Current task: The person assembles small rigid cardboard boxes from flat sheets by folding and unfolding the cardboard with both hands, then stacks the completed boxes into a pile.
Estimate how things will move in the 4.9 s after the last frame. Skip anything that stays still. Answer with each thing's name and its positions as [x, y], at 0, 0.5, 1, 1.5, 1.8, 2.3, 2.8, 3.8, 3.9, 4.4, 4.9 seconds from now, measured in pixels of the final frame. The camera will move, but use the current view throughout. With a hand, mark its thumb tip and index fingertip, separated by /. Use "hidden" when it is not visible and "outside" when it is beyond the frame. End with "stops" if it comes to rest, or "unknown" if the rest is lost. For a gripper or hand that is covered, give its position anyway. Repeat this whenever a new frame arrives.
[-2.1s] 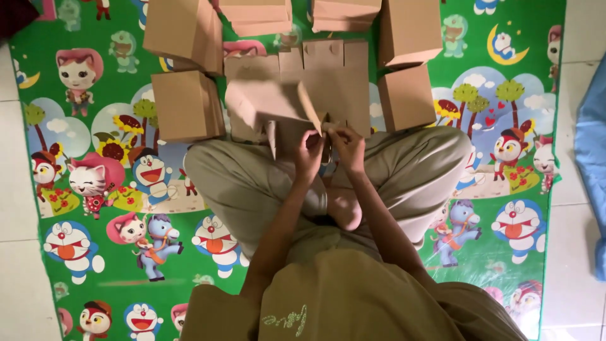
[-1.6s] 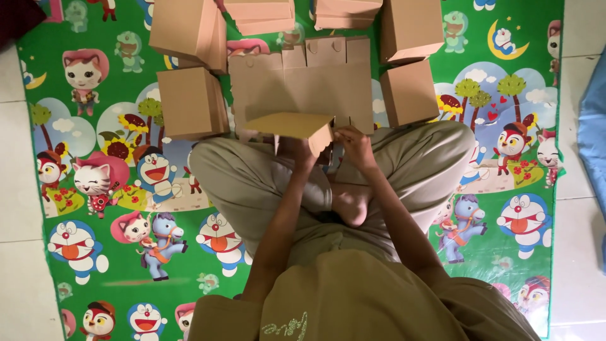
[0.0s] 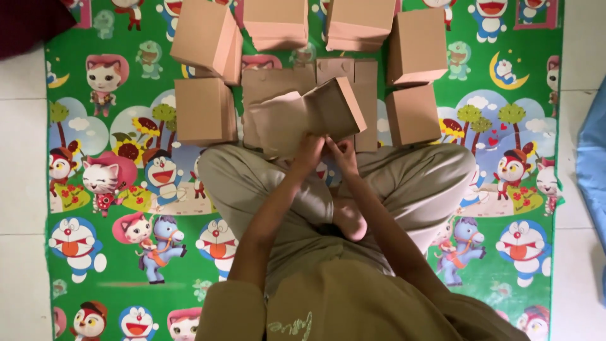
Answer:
brown cardboard box: [308, 116] [303, 118] [309, 117] [310, 116] [310, 116] [309, 114] [312, 115] [323, 107] [324, 109] [323, 109] [331, 112]
left hand: [325, 142]/[323, 144] [314, 144]/[311, 142] [332, 138]/[333, 134] [332, 139]/[333, 128] [334, 140]/[334, 129] [330, 138]/[338, 133] [319, 138]/[324, 128] [318, 160]/[316, 157] [319, 161]/[315, 156] [328, 163]/[323, 152] [330, 165]/[331, 158]
right hand: [327, 140]/[337, 144] [352, 137]/[353, 140] [335, 139]/[342, 138] [335, 143]/[341, 141] [336, 142]/[340, 141] [335, 139]/[341, 136] [344, 132]/[347, 136] [322, 157]/[328, 157] [321, 161]/[328, 160] [328, 161]/[332, 159] [333, 157]/[336, 159]

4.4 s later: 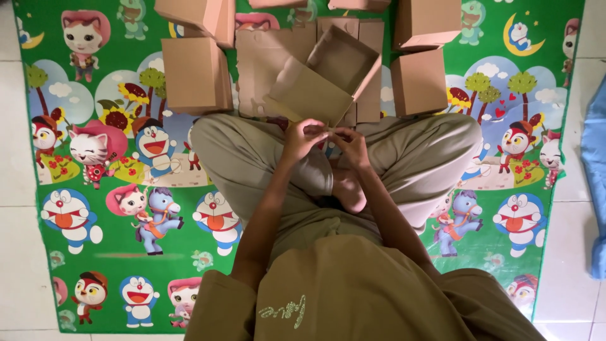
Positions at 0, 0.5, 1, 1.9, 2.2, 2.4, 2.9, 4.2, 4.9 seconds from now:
brown cardboard box: [327, 78] [335, 81] [330, 92] [353, 90] [329, 94] [324, 97] [315, 97] [315, 88] [329, 70]
left hand: [329, 136]/[325, 125] [332, 139]/[333, 131] [330, 87]/[334, 84] [336, 86]/[344, 89] [352, 100]/[339, 91] [350, 102]/[334, 94] [338, 108]/[335, 100] [366, 100]/[357, 77] [306, 60]/[302, 42]
right hand: [329, 135]/[334, 132] [335, 130]/[338, 132] [360, 156]/[362, 119] [378, 98]/[374, 95] [377, 97]/[373, 94] [368, 95]/[365, 91] [353, 99]/[353, 95] [352, 91]/[359, 76] [367, 73]/[374, 65]

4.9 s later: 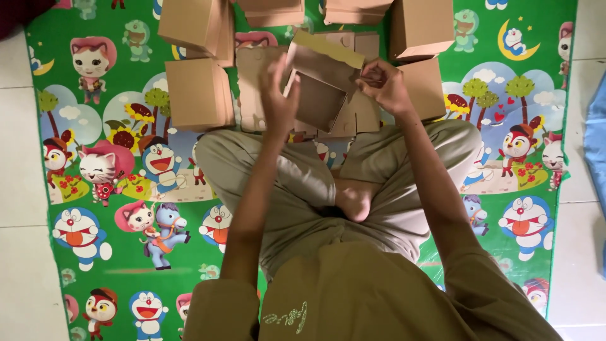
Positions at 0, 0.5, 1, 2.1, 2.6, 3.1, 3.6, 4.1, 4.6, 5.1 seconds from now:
brown cardboard box: [320, 83] [317, 100] [307, 104] [317, 106] [343, 125] [472, 66] [434, 82] [425, 90] stops
brown cardboard box: [188, 21] [188, 21] [188, 21] [188, 21] [188, 21] [188, 21] [188, 21] [188, 21] [199, 24] [202, 23]
left hand: [298, 76]/[292, 59] [284, 85]/[287, 65] [294, 131]/[281, 95] [302, 117]/[286, 104] [326, 143]/[301, 120] [321, 154]/[317, 137] [295, 152]/[299, 143] [248, 82]/[242, 75] [220, 54]/[206, 29] [229, 50]/[218, 39]
right hand: [357, 84]/[363, 76] [355, 109]/[362, 93] [333, 129]/[338, 123] [336, 123]/[342, 116] [372, 137]/[371, 126] [458, 106]/[451, 103] [427, 105]/[416, 114] [412, 116]/[405, 123] [335, 163]/[341, 155] [359, 121]/[374, 105]

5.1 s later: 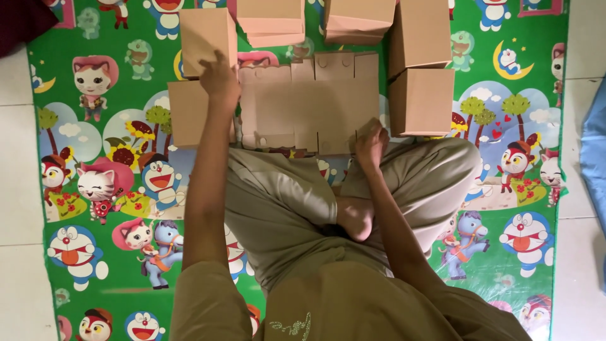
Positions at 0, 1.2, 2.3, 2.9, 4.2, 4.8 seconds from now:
flat die-cut cardboard sheet: [310, 105] [300, 109] [299, 114] [277, 120] [267, 106] [261, 103]
left hand: [232, 66]/[221, 55] [335, 175]/[325, 145] [321, 120]/[302, 109] [279, 128]/[278, 122] [260, 123]/[248, 113] [263, 126]/[258, 119]
right hand: [361, 135]/[376, 120] [341, 104]/[343, 68] [312, 143]/[321, 121] [301, 159]/[301, 137] [293, 126]/[291, 122] [319, 113]/[318, 96]

